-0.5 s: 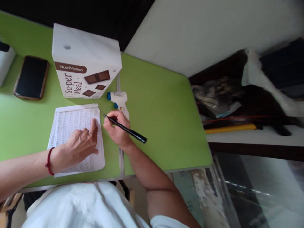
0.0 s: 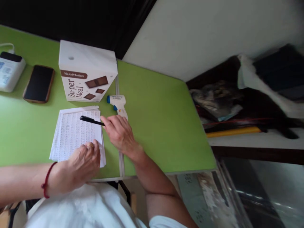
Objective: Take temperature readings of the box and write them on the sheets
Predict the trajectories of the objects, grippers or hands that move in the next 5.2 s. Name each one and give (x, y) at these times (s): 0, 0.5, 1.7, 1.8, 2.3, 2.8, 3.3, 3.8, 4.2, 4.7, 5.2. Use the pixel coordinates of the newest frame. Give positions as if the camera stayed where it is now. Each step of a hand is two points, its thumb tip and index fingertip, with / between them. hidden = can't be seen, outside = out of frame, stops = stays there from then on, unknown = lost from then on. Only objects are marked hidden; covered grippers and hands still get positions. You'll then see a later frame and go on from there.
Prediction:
black pen: (96, 122) (85, 132) stops
white and blue infrared thermometer: (120, 106) (120, 106) (119, 106) (121, 103) (101, 116) (97, 118) stops
white Super Meal box: (88, 74) (88, 74) (89, 81) stops
left hand: (91, 157)/(95, 150) (92, 167)/(86, 153) (78, 95)/(74, 90) (79, 95)/(76, 90) (79, 96)/(75, 91) (80, 98)/(74, 91) (81, 100)/(75, 91) (81, 100)/(74, 91) (81, 100)/(76, 91) (81, 101)/(75, 91) (81, 101)/(73, 92)
right hand: (105, 125)/(100, 120) (95, 134)/(93, 131) (119, 111)/(118, 110) (121, 108)/(120, 108) (103, 123)/(98, 126) (93, 129)/(91, 124) (95, 125)/(90, 128) (95, 125)/(91, 126) stops

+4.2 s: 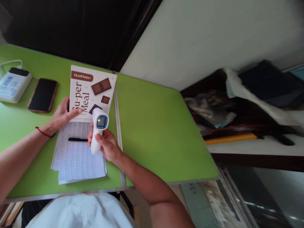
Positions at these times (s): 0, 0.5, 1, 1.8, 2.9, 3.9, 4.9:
black pen: (86, 140) (86, 140) (86, 140) (86, 140) (92, 138) (113, 127) (114, 127)
white and blue infrared thermometer: (98, 128) (99, 128) (99, 128) (125, 114) (121, 115) stops
white Super Meal box: (92, 94) (92, 94) (92, 94) (86, 82) (91, 83) stops
left hand: (83, 110)/(79, 101) (83, 111)/(78, 101) (83, 111)/(76, 102) (79, 101)/(73, 88) (97, 128)/(93, 128) (100, 154)/(103, 142) (100, 152)/(100, 136)
right hand: (95, 135)/(93, 135) (96, 136)/(93, 135) (96, 136)/(94, 135) (123, 115)/(121, 115) (97, 139)/(98, 141) (102, 126)/(102, 130) (103, 126)/(103, 130)

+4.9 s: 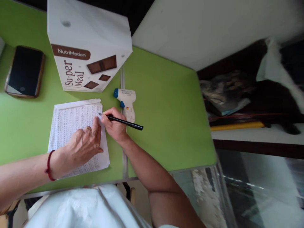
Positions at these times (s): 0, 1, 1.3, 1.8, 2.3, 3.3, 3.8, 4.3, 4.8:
black pen: (121, 121) (122, 122) (122, 122) (123, 121) (124, 121) (127, 131) (109, 106) (84, 129) (83, 129)
left hand: (100, 145)/(100, 126) (101, 145)/(101, 127) (100, 145)/(101, 127) (99, 144)/(101, 128) (99, 144)/(101, 126) (99, 144)/(97, 126) (97, 145)/(95, 145) (97, 164)/(98, 146) (75, 94)/(59, 78)
right hand: (104, 115)/(104, 119) (104, 115)/(104, 119) (104, 115)/(105, 119) (106, 114)/(106, 119) (107, 115)/(107, 118) (112, 115)/(112, 113) (105, 118)/(105, 114) (96, 127)/(93, 125) (95, 129)/(93, 126)

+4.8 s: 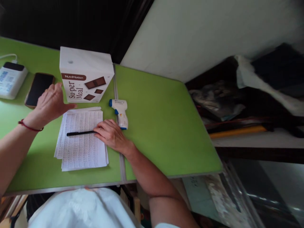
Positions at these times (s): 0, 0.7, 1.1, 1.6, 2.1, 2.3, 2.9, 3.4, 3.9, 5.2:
white and blue infrared thermometer: (121, 111) (121, 111) (121, 111) (124, 106) (99, 112) (96, 116) stops
white Super Meal box: (86, 77) (81, 73) (87, 82) stops
left hand: (79, 105)/(67, 93) (77, 94)/(75, 89) (77, 96)/(76, 94) (77, 96)/(76, 94) stops
right hand: (95, 134)/(94, 131) (95, 134)/(94, 131) (106, 120)/(105, 118) (122, 111)/(123, 108) (100, 120)/(95, 122) (93, 123)/(92, 123) stops

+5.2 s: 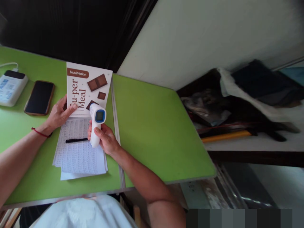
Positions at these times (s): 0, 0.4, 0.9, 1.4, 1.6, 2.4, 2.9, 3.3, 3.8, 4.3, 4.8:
white and blue infrared thermometer: (96, 123) (96, 123) (96, 124) (96, 124) (96, 124) (95, 125) (96, 125) (96, 125) (118, 109) (120, 115) (122, 118)
white Super Meal box: (88, 91) (88, 91) (88, 92) (89, 91) (89, 91) (88, 91) (89, 91) (89, 92) (85, 85) stops
left hand: (78, 106)/(76, 103) (78, 106)/(77, 103) (79, 107)/(77, 102) (80, 109)/(77, 103) (80, 109)/(77, 103) (80, 109)/(77, 103) (80, 109)/(77, 102) (80, 108)/(77, 103) (77, 104)/(73, 93) (75, 104)/(69, 93) (83, 118)/(81, 117)
right hand: (94, 129)/(92, 129) (94, 129)/(91, 129) (92, 130)/(91, 130) (92, 131)/(91, 130) (92, 131)/(90, 130) (92, 131)/(91, 128) (92, 131)/(91, 128) (92, 132)/(91, 128) (113, 118)/(117, 111) (117, 121)/(122, 114) (94, 137)/(92, 140)

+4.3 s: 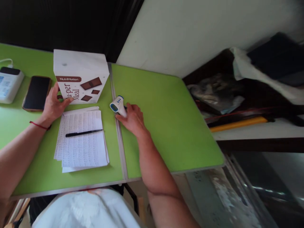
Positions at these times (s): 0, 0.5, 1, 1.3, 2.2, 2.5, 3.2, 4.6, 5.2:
black pen: (84, 133) (84, 133) (123, 122) (118, 120) (114, 122) (116, 122) stops
left hand: (73, 99)/(66, 88) (81, 112)/(78, 111) (95, 139)/(95, 122) (93, 139)/(95, 123) (94, 140)/(96, 125) (94, 140)/(95, 124) (94, 139)/(96, 123) stops
right hand: (117, 114)/(122, 107) (94, 131)/(92, 134) (106, 118)/(108, 117) (102, 119)/(104, 121) (101, 120)/(102, 123) (102, 119)/(103, 122) stops

